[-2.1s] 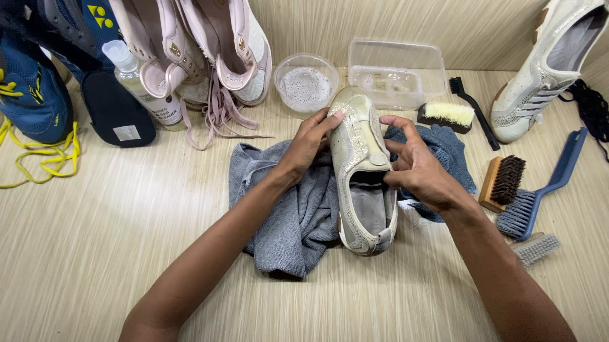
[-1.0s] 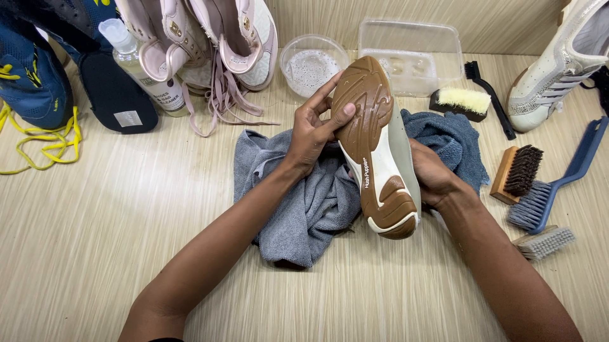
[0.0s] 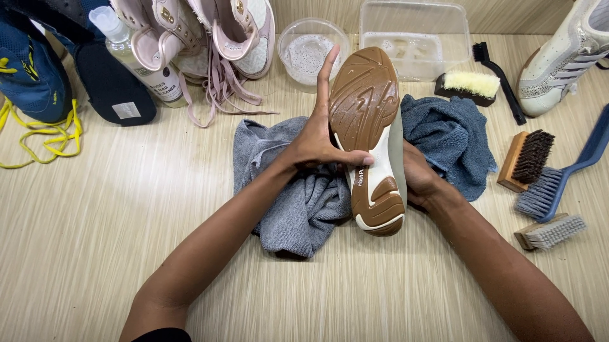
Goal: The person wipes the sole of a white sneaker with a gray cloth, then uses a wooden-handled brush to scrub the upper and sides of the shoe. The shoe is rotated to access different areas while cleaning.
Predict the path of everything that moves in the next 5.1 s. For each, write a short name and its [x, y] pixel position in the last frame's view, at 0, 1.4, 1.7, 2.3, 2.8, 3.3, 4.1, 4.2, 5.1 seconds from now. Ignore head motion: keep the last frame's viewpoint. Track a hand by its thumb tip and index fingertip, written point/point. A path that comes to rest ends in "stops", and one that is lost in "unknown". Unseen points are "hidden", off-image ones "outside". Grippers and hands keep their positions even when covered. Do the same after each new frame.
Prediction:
off-white slip-on sneaker with brown sole: [371, 141] [358, 140] [354, 140] [373, 146] [367, 201] [359, 140] [355, 155] [353, 155] [348, 157]
dark blue-gray cloth: [449, 143] [449, 143] [426, 152] [444, 112] [318, 119] [348, 156] [345, 145] [351, 157] [373, 192]
left hand: [371, 161]/[329, 48] [344, 96]/[352, 82] [302, 85]/[350, 73] [372, 128]/[372, 100] [330, 94]/[338, 68] [314, 89]/[325, 79] [328, 89]/[347, 97] [329, 89]/[343, 103] [322, 97]/[330, 112]
right hand: [387, 136]/[378, 141] [361, 154]/[352, 146] [398, 141]/[406, 114] [513, 48]/[498, 44] [341, 110]/[330, 68] [395, 188]/[355, 158] [336, 151]/[341, 94] [367, 178]/[349, 122] [353, 202]/[364, 146]

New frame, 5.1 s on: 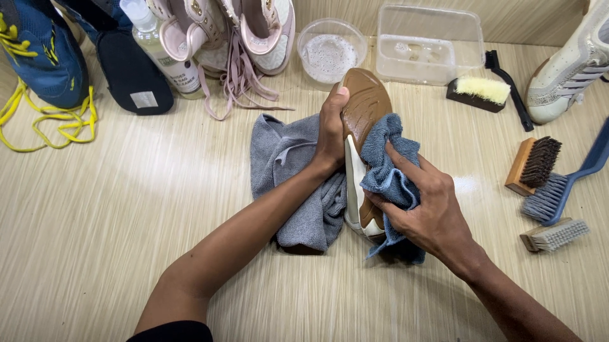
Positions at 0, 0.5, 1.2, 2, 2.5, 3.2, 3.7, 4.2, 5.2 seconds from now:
off-white slip-on sneaker with brown sole: [364, 152] [371, 152] [351, 132] [349, 134] [342, 128] [350, 138] [340, 146] [382, 126] [377, 150]
dark blue-gray cloth: [392, 185] [410, 230] [379, 187] [417, 234] [402, 194] [419, 185] [435, 195] stops
left hand: [342, 92]/[349, 108] [350, 89]/[367, 97] [322, 83]/[332, 80] [301, 86]/[313, 92] [301, 90]/[301, 74] [313, 76]/[342, 71] [316, 75]/[377, 59] [353, 86]/[375, 66] [356, 76]/[374, 87]
right hand: [369, 195]/[382, 142] [428, 250]/[401, 218] [377, 213]/[360, 166] [406, 258]/[406, 230] [377, 214]/[384, 170] [406, 193]/[414, 147] [352, 215]/[357, 193] [389, 185]/[389, 159] [489, 124]/[494, 90]

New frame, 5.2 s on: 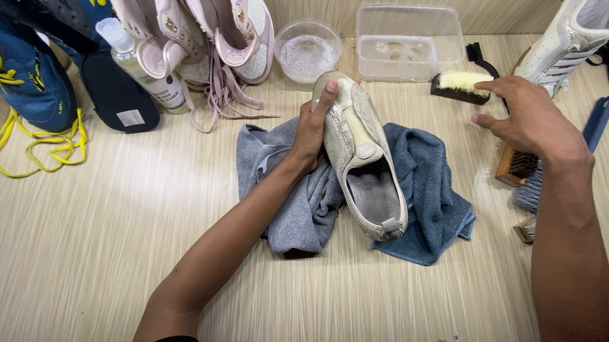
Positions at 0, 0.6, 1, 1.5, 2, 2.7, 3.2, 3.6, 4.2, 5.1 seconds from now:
off-white slip-on sneaker with brown sole: [362, 155] [361, 154] [363, 153] [356, 165] [357, 164] [356, 166] [361, 177] [360, 176] stops
wooden brush with dark bristles: [516, 165] [496, 140] [484, 131] [473, 34] [387, 15] [343, 88] [376, 93] [393, 88] [405, 91] [407, 56]
left hand: [333, 84]/[355, 92] [353, 111]/[350, 100] [355, 108]/[349, 96] [357, 101]/[355, 96] [357, 103]/[357, 92] [335, 85]/[362, 96] [352, 97]/[364, 116] [352, 98]/[366, 104] [348, 159]/[343, 142] [349, 145]/[341, 146]
right hand: [475, 120]/[478, 85] [503, 138]/[504, 113] [480, 155]/[500, 128] [467, 48]/[494, 18] [397, 32]/outside [386, 113]/[355, 92] [376, 139]/[375, 95] [386, 131]/[395, 76] [383, 126]/[400, 79] [384, 99]/[434, 57]

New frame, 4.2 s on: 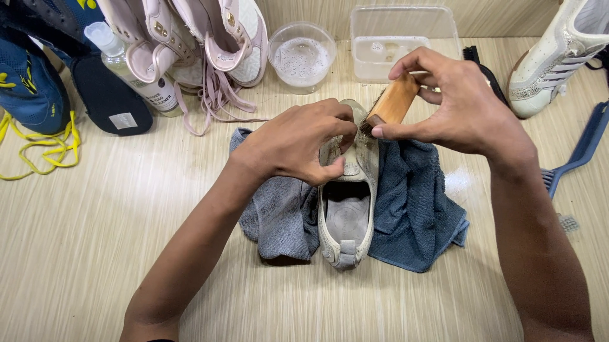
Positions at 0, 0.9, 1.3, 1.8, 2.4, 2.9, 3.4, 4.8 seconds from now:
off-white slip-on sneaker with brown sole: [348, 184] [348, 182] [348, 182] [346, 181] [347, 182] [347, 182] [345, 182] [362, 197]
wooden brush with dark bristles: [391, 103] [404, 69] [383, 39] [397, 14] [402, 17] [396, 30] [417, 1] [391, 135]
left hand: [340, 165]/[335, 148] [342, 151]/[333, 152] [347, 145]/[334, 129] [348, 144]/[330, 122] [353, 140]/[332, 100] [353, 142]/[332, 100] [342, 137]/[332, 124] [352, 104]/[349, 121]
right hand: [376, 133]/[393, 86] [378, 105]/[427, 64] [353, 42]/[409, 14] [366, 23]/outside [367, 31]/[421, 19] [365, 45]/[413, 26] [384, 13]/outside [396, 179]/[382, 107]

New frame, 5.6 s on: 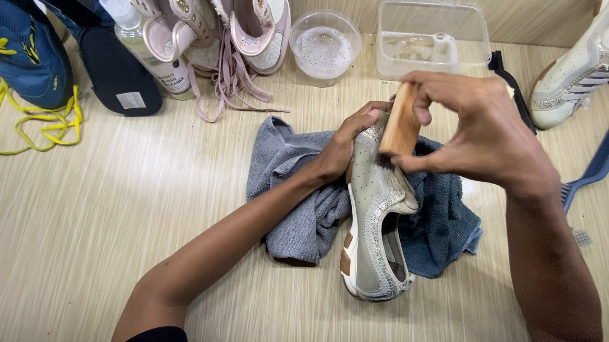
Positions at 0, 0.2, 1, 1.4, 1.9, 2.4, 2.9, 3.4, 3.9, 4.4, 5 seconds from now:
off-white slip-on sneaker with brown sole: [379, 204] [370, 208] [370, 201] [347, 201] stops
wooden brush with dark bristles: [399, 121] [382, 185] [386, 117] [391, 178] [402, 125] [393, 113] [373, 157] [401, 153] [405, 134] [388, 175] [377, 157]
left hand: [375, 112]/[397, 111] [373, 113]/[397, 109] [365, 106]/[385, 94] [372, 107]/[393, 97] [366, 104]/[386, 97] [363, 103]/[385, 98] [370, 108]/[387, 96] [359, 102]/[380, 91] [356, 99]/[377, 92] stops
right hand: [388, 160]/[432, 128] [394, 228]/[432, 182] [387, 152]/[425, 150] [406, 216]/[450, 176] [398, 161]/[437, 141] [386, 142]/[444, 124] [371, 195]/[425, 162] [400, 188]/[447, 160] [398, 172]/[448, 140] [385, 215]/[375, 138] [373, 203]/[431, 163]

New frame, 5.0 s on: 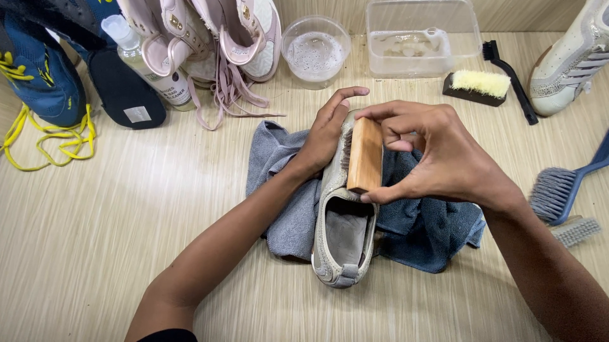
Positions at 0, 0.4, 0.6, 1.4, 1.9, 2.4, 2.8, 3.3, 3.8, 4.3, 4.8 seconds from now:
off-white slip-on sneaker with brown sole: [345, 199] [349, 198] [351, 199] [363, 201] [359, 203] [355, 202] [358, 205] [356, 204] [356, 202] [350, 200] [338, 175]
wooden brush with dark bristles: [364, 155] [381, 160] [370, 161] [392, 166] [387, 164] [376, 147] [368, 121] [362, 126] [394, 131] [387, 200] [410, 173]
left hand: [348, 100]/[367, 94] [351, 103]/[368, 96] [346, 95]/[369, 97] [348, 95]/[376, 102] [350, 99]/[377, 107] [336, 92]/[370, 100] [328, 93]/[372, 98] [324, 93]/[370, 98] [328, 92]/[374, 99] [349, 97]/[372, 98] [320, 97]/[326, 82]
right hand: [363, 199]/[415, 158] [394, 199]/[427, 154] [378, 205]/[350, 124] [410, 200]/[414, 173] [395, 203]/[411, 168] [377, 182]/[417, 149] [363, 156]/[395, 127] [352, 155]/[392, 140] [394, 164]/[433, 133] [405, 242]/[367, 171] [411, 173]/[402, 143]

